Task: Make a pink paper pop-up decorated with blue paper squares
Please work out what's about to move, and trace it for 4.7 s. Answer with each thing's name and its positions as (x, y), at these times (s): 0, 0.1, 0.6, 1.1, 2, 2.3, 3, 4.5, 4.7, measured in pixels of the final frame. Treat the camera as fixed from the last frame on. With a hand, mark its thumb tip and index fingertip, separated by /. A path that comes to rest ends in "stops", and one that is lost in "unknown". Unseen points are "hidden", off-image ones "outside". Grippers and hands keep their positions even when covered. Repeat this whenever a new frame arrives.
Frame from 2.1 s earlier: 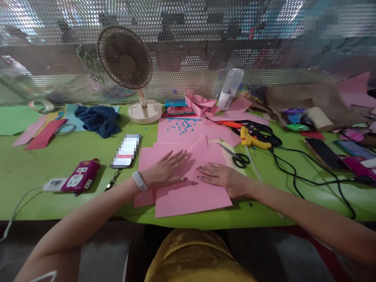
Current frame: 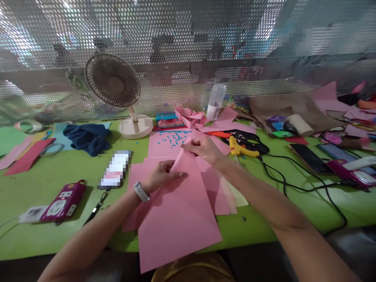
pink paper sheet: (179, 210) (179, 210) (180, 221) (178, 225) (171, 228) (174, 227) (171, 227) (173, 227) (169, 230)
left hand: (186, 176)/(185, 169) (186, 176)/(185, 170) (184, 167)/(177, 171) (184, 169)/(175, 175) (185, 172)/(177, 177) (185, 171)/(174, 176) (185, 171)/(173, 176) (185, 171)/(174, 175) (184, 168)/(176, 175)
right hand: (180, 145)/(193, 152) (179, 145)/(191, 152) (175, 151)/(191, 157) (176, 150)/(186, 159) (185, 140)/(187, 147) (180, 146)/(185, 155) (177, 154)/(183, 158) (183, 142)/(187, 151) (177, 153)/(182, 158)

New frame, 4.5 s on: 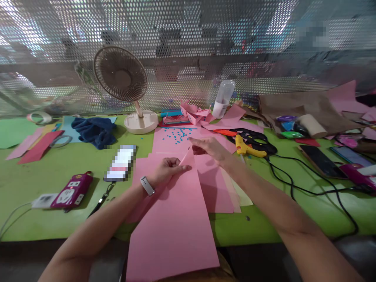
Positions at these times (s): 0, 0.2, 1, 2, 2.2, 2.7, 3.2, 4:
pink paper sheet: (176, 222) (172, 223) (190, 193) (191, 178) (192, 179) (162, 211) (170, 204) (189, 194)
left hand: (190, 167)/(178, 171) (189, 164)/(181, 171) (184, 165)/(170, 175) (163, 173)/(151, 182) (164, 173)/(150, 182) (142, 169)/(129, 182) (207, 171)/(191, 175) (190, 184)/(190, 162)
right hand: (190, 138)/(193, 148) (183, 149)/(187, 154) (203, 131)/(206, 133) (214, 123)/(219, 128) (219, 120)/(222, 127) (207, 143)/(205, 143) (183, 187)/(174, 180) (210, 182)/(199, 183)

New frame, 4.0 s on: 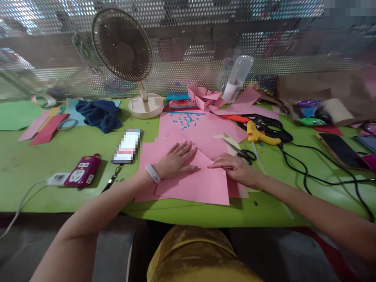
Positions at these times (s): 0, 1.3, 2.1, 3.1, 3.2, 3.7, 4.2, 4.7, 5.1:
pink paper sheet: (196, 179) (197, 167) (192, 168) (195, 194) (198, 189) (192, 158) (193, 156) (195, 153) (201, 156)
left hand: (197, 169)/(197, 148) (171, 127)/(166, 130) (176, 145)/(171, 145) (191, 164)/(184, 163) (188, 158)/(184, 156) (176, 144)/(170, 142) (171, 150)/(167, 138) (155, 152)/(168, 139) (153, 144)/(165, 135)
right hand: (218, 167)/(206, 168) (220, 162)/(209, 155) (223, 162)/(210, 151) (202, 112)/(200, 117) (207, 114)/(203, 122) (204, 153)/(209, 156) (212, 149)/(208, 140) (221, 143)/(216, 139) (237, 133)/(224, 135)

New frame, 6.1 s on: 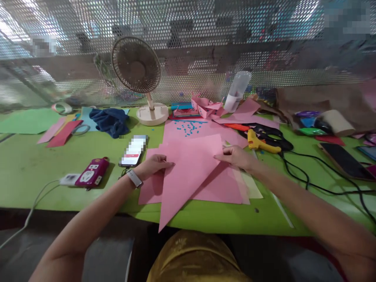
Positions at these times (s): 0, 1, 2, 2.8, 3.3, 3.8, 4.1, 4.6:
left hand: (177, 165)/(164, 165) (201, 193)/(209, 176) (200, 192)/(201, 186) (199, 188)/(199, 170) (198, 187)/(200, 171) (201, 191)/(200, 169) stops
right hand: (213, 158)/(225, 163) (208, 142)/(209, 141) (216, 172)/(204, 172) (217, 178)/(206, 177) (217, 181)/(206, 180) stops

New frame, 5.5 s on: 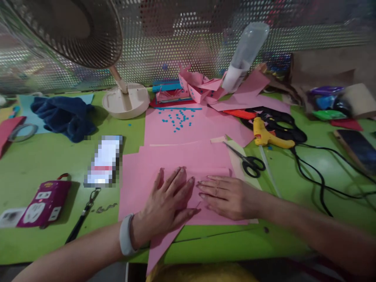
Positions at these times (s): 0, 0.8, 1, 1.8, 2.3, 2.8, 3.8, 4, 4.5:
right hand: (211, 206)/(202, 201) (206, 214)/(196, 177) (206, 215)/(196, 178) (213, 217)/(195, 177) (218, 219)/(198, 179) (221, 217)/(202, 178) (278, 200)/(289, 179) (290, 160)/(273, 163) (181, 174)/(194, 178)

